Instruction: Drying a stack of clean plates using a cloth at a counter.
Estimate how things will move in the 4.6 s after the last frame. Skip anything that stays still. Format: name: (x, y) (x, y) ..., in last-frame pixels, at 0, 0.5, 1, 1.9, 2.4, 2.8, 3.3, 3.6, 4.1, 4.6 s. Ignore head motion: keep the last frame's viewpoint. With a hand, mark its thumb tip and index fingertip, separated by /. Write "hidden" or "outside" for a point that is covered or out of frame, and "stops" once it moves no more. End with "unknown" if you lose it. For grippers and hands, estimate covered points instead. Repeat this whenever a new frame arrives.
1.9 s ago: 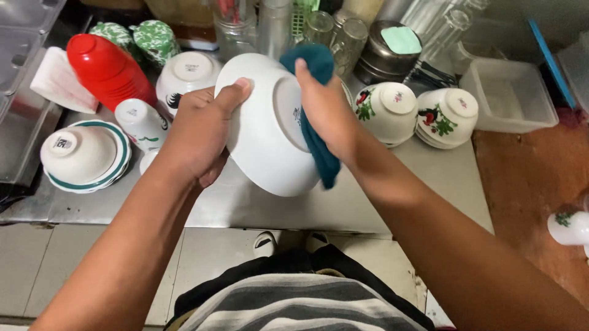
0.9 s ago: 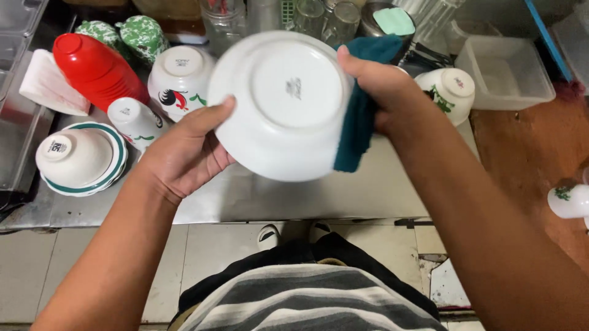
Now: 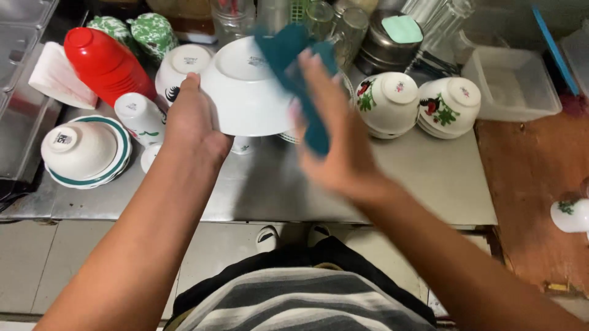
white rooster plate with red rim: (256, 88) (266, 119) (271, 134) (288, 151) (284, 150) (272, 130) (267, 121) (266, 125) (268, 123) (271, 137)
dark teal cloth: (296, 78) (285, 102) (277, 96) (298, 103) (297, 105) (313, 143) (313, 139) (326, 113) (311, 126) (302, 128)
left hand: (194, 74)/(222, 69) (216, 87)/(244, 82) (223, 93)/(245, 87) (251, 88)/(273, 96) (263, 96)/(269, 121) (235, 83)/(252, 104) (212, 76)/(236, 87) (217, 78)/(240, 84) (221, 79)/(240, 88) (231, 88)/(252, 97)
right hand: (291, 110)/(296, 57) (268, 133)/(270, 78) (265, 125)/(267, 87) (269, 92)/(271, 70) (275, 75)/(288, 77) (317, 84)/(314, 92) (315, 89)/(319, 101) (306, 74)/(294, 74) (285, 83)/(298, 78) (262, 82)/(265, 68)

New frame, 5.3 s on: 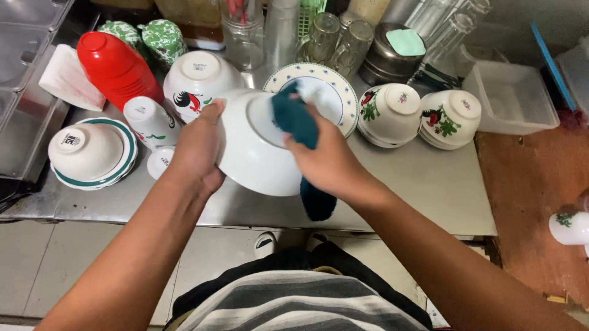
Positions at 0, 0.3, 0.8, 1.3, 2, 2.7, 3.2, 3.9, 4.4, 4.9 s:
white rooster plate with red rim: (267, 143) (280, 156) (271, 154) (269, 122) (266, 137) (284, 162) (284, 144) (322, 155) (327, 146) (331, 151)
dark teal cloth: (300, 133) (310, 135) (282, 123) (321, 113) (289, 144) (315, 139) (310, 130) (334, 112) (350, 103) (344, 114)
left hand: (219, 101)/(241, 105) (245, 107)/(262, 118) (228, 97)/(251, 96) (210, 107)/(237, 102) (219, 95)/(243, 100) (239, 113)/(261, 119) (236, 102)/(256, 110) (283, 108)/(300, 123) (299, 96)/(311, 119) (296, 105)/(310, 117)
right hand: (285, 137)/(287, 106) (277, 98)/(283, 102) (264, 168)/(228, 109) (295, 103)/(319, 65) (254, 90)/(283, 92) (285, 108)/(290, 116) (281, 106)/(289, 108) (313, 102)/(311, 96) (328, 88)/(323, 96) (326, 92)/(332, 98)

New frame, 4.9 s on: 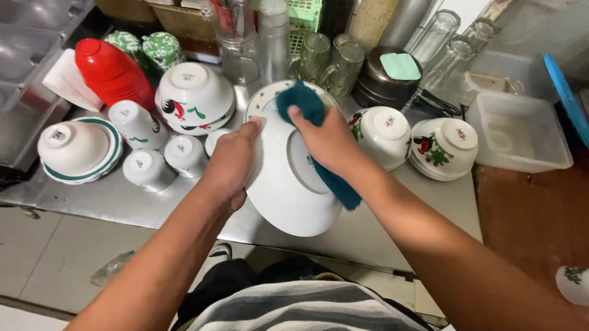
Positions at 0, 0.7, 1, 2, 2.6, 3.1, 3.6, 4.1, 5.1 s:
white rooster plate with red rim: (292, 167) (252, 127) (270, 155) (295, 179) (290, 185) (287, 162) (281, 178) (275, 193) (292, 195)
dark teal cloth: (315, 133) (302, 140) (316, 163) (327, 139) (291, 144) (315, 133) (290, 172) (291, 168) (290, 144)
left hand: (257, 119)/(276, 133) (190, 102)/(217, 103) (220, 116)/(241, 121) (249, 136)/(268, 146) (244, 136)/(268, 142) (242, 123)/(264, 125) (235, 143)/(252, 140) (236, 152)/(260, 148) (250, 143)/(272, 152)
right hand: (294, 110)/(306, 117) (291, 131)/(296, 120) (291, 128)/(301, 129) (307, 116)/(331, 126) (279, 152)/(285, 128) (293, 143)/(308, 109) (272, 204)/(251, 154) (282, 209)/(248, 154) (274, 145)/(279, 126)

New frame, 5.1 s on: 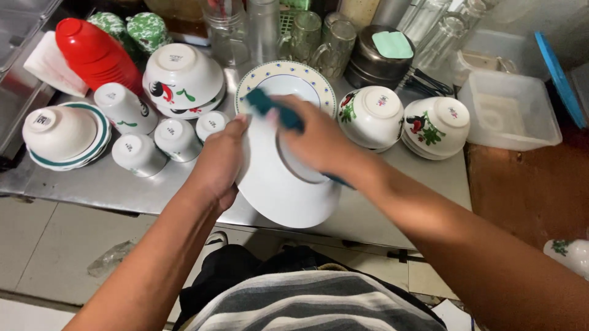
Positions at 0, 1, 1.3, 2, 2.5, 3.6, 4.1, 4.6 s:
white rooster plate with red rim: (287, 170) (294, 167) (285, 153) (301, 179) (288, 173) (304, 133) (281, 141) (293, 150)
dark teal cloth: (283, 118) (301, 113) (330, 150) (299, 116) (289, 141) (401, 115) (315, 122) (321, 123)
left hand: (243, 117)/(266, 127) (256, 107)/(278, 122) (236, 105)/(258, 116) (262, 125)/(282, 131) (238, 126)/(257, 139) (255, 126)/(277, 131) (217, 117)/(259, 117) (235, 118)/(277, 125)
right hand: (268, 117)/(272, 100) (279, 109)/(281, 94) (314, 101)/(310, 114) (267, 118)/(273, 110) (273, 172)/(253, 124) (403, 80)/(405, 81) (298, 168)/(289, 133) (294, 164)/(288, 128)

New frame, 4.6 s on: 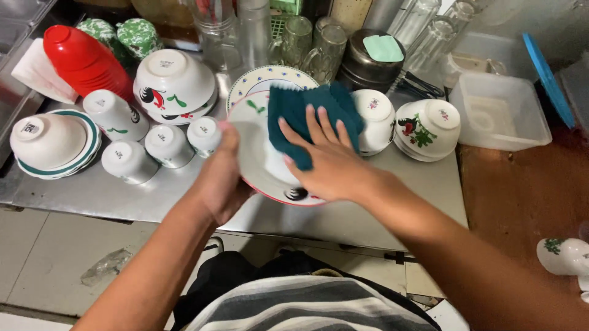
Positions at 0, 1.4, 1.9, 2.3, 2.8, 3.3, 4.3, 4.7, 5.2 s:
white rooster plate with red rim: (283, 149) (271, 155) (275, 156) (256, 159) (259, 167) (255, 165) (275, 165) (266, 180) (312, 202)
dark teal cloth: (311, 121) (284, 121) (284, 123) (284, 138) (283, 140) (277, 137) (288, 134) (317, 181) (419, 261)
left hand: (222, 118)/(267, 124) (205, 119)/(252, 121) (206, 119)/(251, 125) (190, 129)/(237, 133) (195, 138)/(238, 141) (191, 139)/(233, 140) (216, 137)/(251, 136) (206, 154)/(240, 157) (278, 189)/(289, 192)
right hand: (284, 163)/(278, 127) (270, 156)/(264, 122) (257, 168)/(245, 125) (269, 180)/(256, 149) (263, 181)/(253, 148) (254, 181)/(246, 141) (255, 174)/(250, 137) (322, 197)/(307, 184) (383, 211)/(382, 220)

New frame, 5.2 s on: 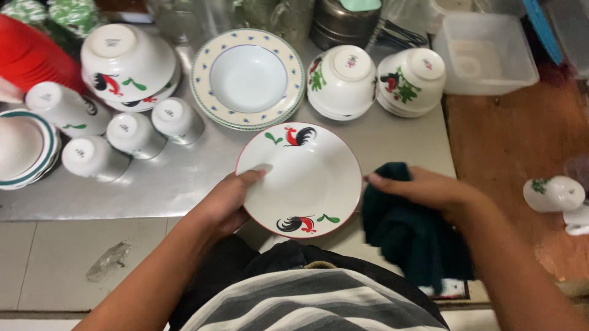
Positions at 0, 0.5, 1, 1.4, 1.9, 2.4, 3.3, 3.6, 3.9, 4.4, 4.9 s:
white rooster plate with red rim: (298, 179) (325, 164) (326, 159) (321, 175) stops
dark teal cloth: (412, 225) (375, 220) (377, 218) (399, 169) (292, 142) (290, 139) (295, 131) (308, 106) (332, 40) (264, 96) (277, 114)
cream-rimmed deep plate with blue flowers: (248, 78) (248, 78) (248, 78) (248, 78) (244, 75) (245, 77) (233, 71) (215, 59) (222, 81) (234, 114) (240, 137)
left hand: (261, 171)/(273, 171) (297, 155)/(286, 155) (298, 149)/(282, 149) (240, 136)/(228, 149) (217, 86)/(191, 70) (224, 84)/(193, 72) (205, 73)/(201, 60) (177, 76)/(185, 79) (185, 92)/(196, 92) (170, 109)/(210, 108) (179, 126)/(217, 122)
right hand: (373, 180)/(373, 188) (362, 177)/(361, 181) (367, 175)/(374, 186) (367, 141)/(374, 140) (274, 104)/(291, 106) (282, 99)/(298, 104) (282, 90)/(294, 98) (326, 55)/(327, 58) outside (265, 145)/(254, 111) (266, 165)/(272, 131)

